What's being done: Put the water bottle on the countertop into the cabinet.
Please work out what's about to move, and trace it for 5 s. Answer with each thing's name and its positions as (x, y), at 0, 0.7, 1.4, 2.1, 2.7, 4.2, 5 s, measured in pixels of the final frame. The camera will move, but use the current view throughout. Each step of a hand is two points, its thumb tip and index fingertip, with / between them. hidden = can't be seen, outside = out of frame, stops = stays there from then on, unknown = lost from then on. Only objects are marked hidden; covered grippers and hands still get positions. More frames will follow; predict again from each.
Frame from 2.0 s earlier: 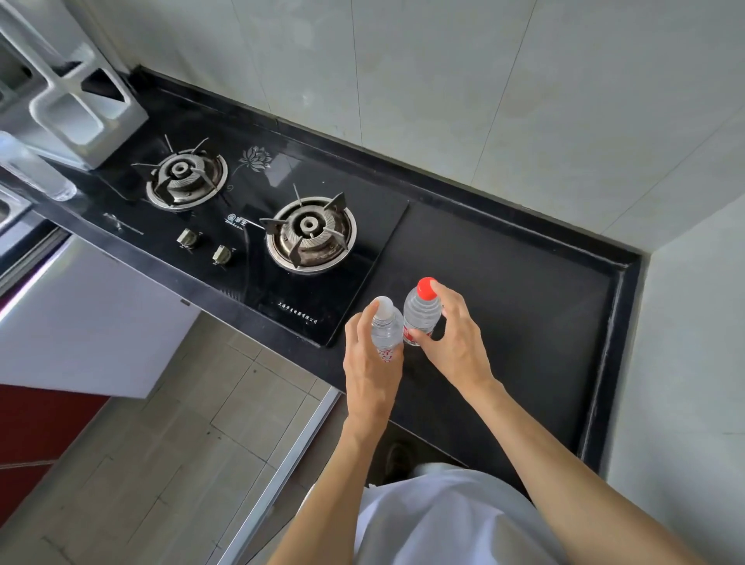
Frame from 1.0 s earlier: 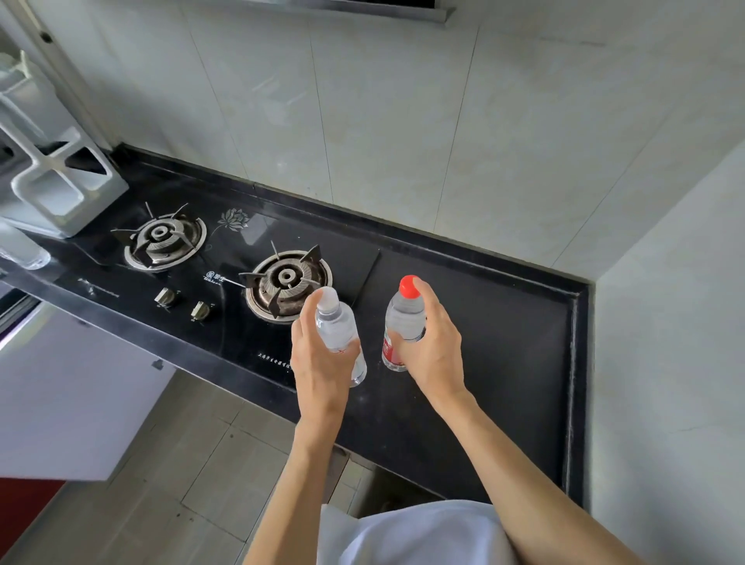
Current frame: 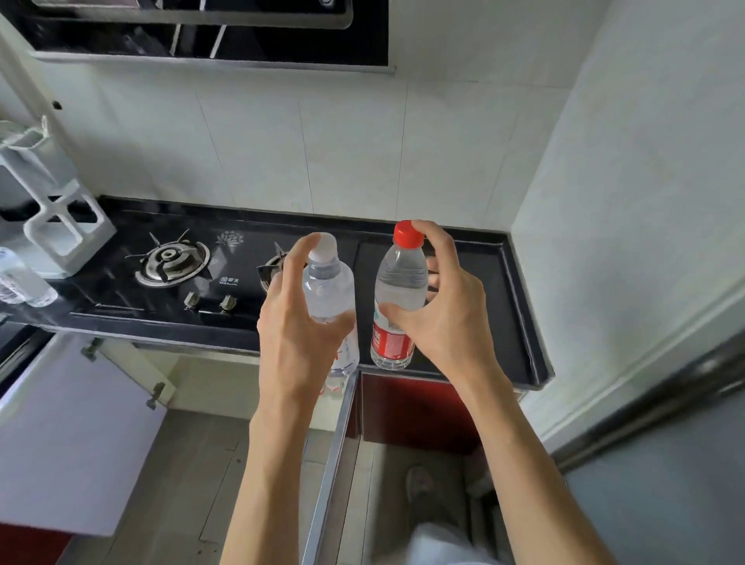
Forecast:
white-capped water bottle with white label: (329, 301) (349, 480) outside outside outside (242, 397) (265, 390)
red-capped water bottle with red label: (399, 296) (500, 485) outside outside (63, 383) (274, 404) (287, 394)
left hand: (352, 314)/(316, 236) (381, 483)/(335, 368) outside outside outside (249, 407)/(238, 388) (271, 399)/(262, 379)
right hand: (376, 304)/(413, 225) (470, 503)/(580, 409) outside outside (26, 389)/(43, 322) (265, 413)/(268, 394) (277, 401)/(288, 382)

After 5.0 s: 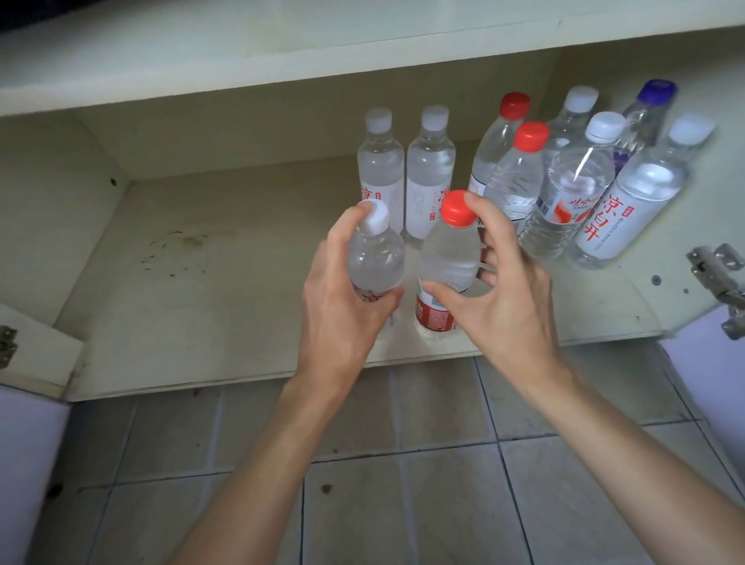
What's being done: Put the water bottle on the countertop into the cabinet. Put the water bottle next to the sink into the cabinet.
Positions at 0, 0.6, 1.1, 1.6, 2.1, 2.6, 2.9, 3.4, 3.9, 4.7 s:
white-capped water bottle with white label: (376, 262) (379, 263) (389, 216) (391, 204) (386, 214) (386, 214) (386, 214) (386, 214) hidden hidden
red-capped water bottle with red label: (447, 263) (446, 263) (439, 223) (438, 207) (436, 207) (436, 207) (436, 207) (436, 207) hidden hidden
left hand: (400, 289)/(369, 206) (383, 307)/(363, 203) (396, 258)/(377, 161) (393, 239)/(374, 142) (347, 347)/(329, 323) (304, 358)/(260, 317) unknown
right hand: (425, 290)/(469, 199) (439, 308)/(465, 200) (434, 264)/(458, 159) (434, 244)/(460, 138) (407, 355)/(410, 335) (376, 363)/(381, 343) unknown

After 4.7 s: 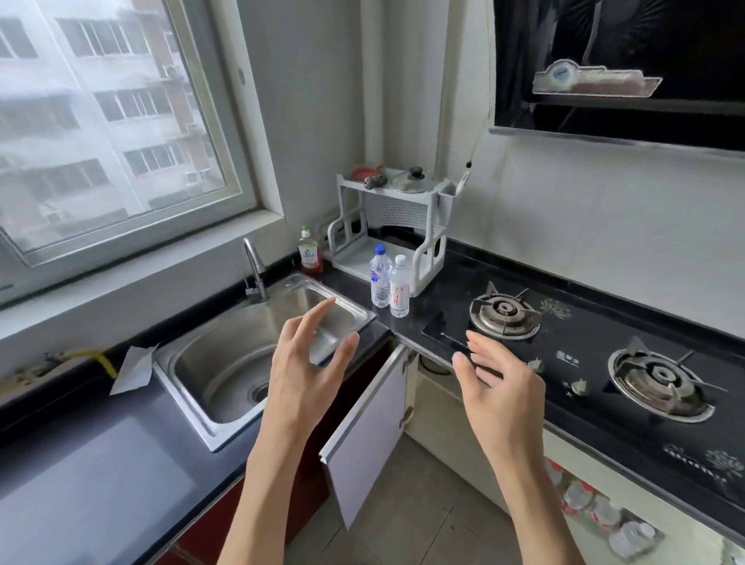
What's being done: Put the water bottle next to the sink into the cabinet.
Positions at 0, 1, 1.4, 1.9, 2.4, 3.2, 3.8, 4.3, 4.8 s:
blue-capped water bottle: (381, 277) (381, 277) (381, 277) (382, 273) (382, 276) (377, 277) (445, 351) (537, 462) (527, 459)
white-capped water bottle with white label: (399, 287) (399, 287) (399, 287) (401, 282) (405, 272) (419, 280) (501, 361) (650, 524) (625, 529)
left hand: (354, 333)/(334, 295) (372, 256)/(367, 242) (387, 271)/(384, 255) (388, 277)/(383, 251) (387, 278)/(381, 255) (383, 283)/(382, 240) (454, 358)/(460, 298) (545, 472)/(558, 399) (537, 471)/(551, 418)
right hand: (463, 358)/(470, 334) (410, 265)/(414, 258) (392, 280)/(401, 263) (393, 286)/(403, 260) (398, 276)/(410, 245) (406, 282)/(421, 245) (482, 362)/(513, 306) (623, 517)/(679, 454) (599, 523)/(658, 483)

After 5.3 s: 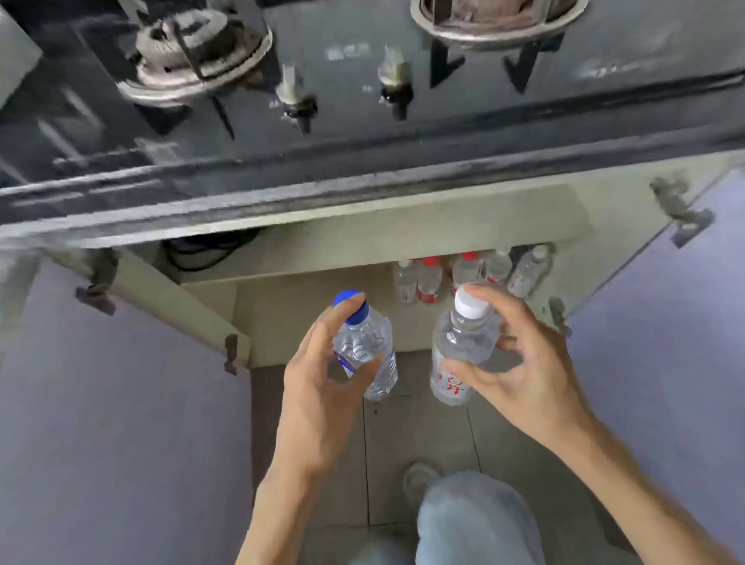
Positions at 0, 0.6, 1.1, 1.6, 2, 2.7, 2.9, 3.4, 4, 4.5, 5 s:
blue-capped water bottle: (364, 346) (353, 339) (355, 337) (354, 340) (354, 328) (349, 287) (348, 276) (350, 264) (348, 271) stops
white-capped water bottle with white label: (462, 346) (399, 335) (399, 332) (400, 332) (391, 322) (369, 284) (367, 277) (366, 267) stops
left hand: (374, 359)/(358, 296) (361, 342)/(347, 310) (363, 336)/(352, 309) (360, 347)/(352, 314) (361, 334)/(353, 301) (352, 292)/(344, 260) (352, 279)/(341, 248) (356, 267)/(342, 235) (349, 289)/(326, 260) (352, 347)/(335, 330) (351, 370)/(322, 344)
right hand: (442, 365)/(462, 291) (395, 340)/(399, 308) (393, 337)/(399, 307) (402, 347)/(401, 305) (392, 337)/(390, 293) (373, 291)/(368, 255) (373, 282)/(368, 247) (369, 268)/(368, 234) (370, 285)/(374, 262) (367, 340)/(371, 327) (369, 363)/(373, 339)

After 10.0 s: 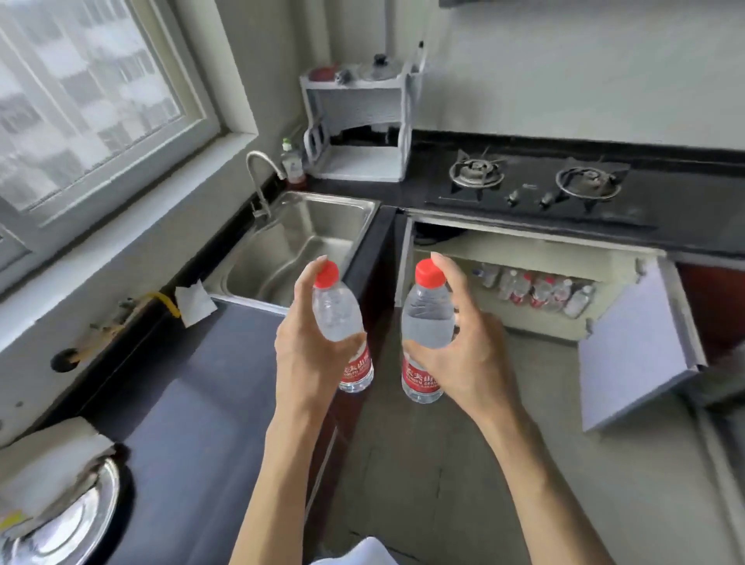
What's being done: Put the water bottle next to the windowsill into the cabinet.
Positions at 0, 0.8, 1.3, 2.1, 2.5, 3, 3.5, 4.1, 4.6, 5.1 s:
red-capped water bottle with red label: (341, 326) (573, 264) (532, 201) (505, 198) (497, 206) (474, 268) (462, 295) (467, 292) (468, 292) (473, 278)
red-capped water bottle with red label: (426, 331) (681, 323) (628, 241) (576, 222) (552, 229) (518, 281) (496, 301) (491, 298) (490, 297) (488, 281)
left hand: (359, 334)/(328, 259) (593, 277)/(603, 189) (544, 210)/(558, 135) (517, 203)/(514, 154) (508, 215)/(503, 170) (483, 274)/(474, 245) (470, 302)/(464, 279) (473, 300)/(469, 277) (468, 303)/(471, 278) (473, 286)/(475, 265)
right hand: (406, 341)/(433, 256) (661, 322)/outside (610, 239)/(669, 170) (560, 222)/(597, 170) (542, 226)/(571, 196) (510, 277)/(532, 259) (487, 304)/(501, 286) (483, 301)/(496, 284) (485, 309)/(495, 283) (484, 291)/(494, 268)

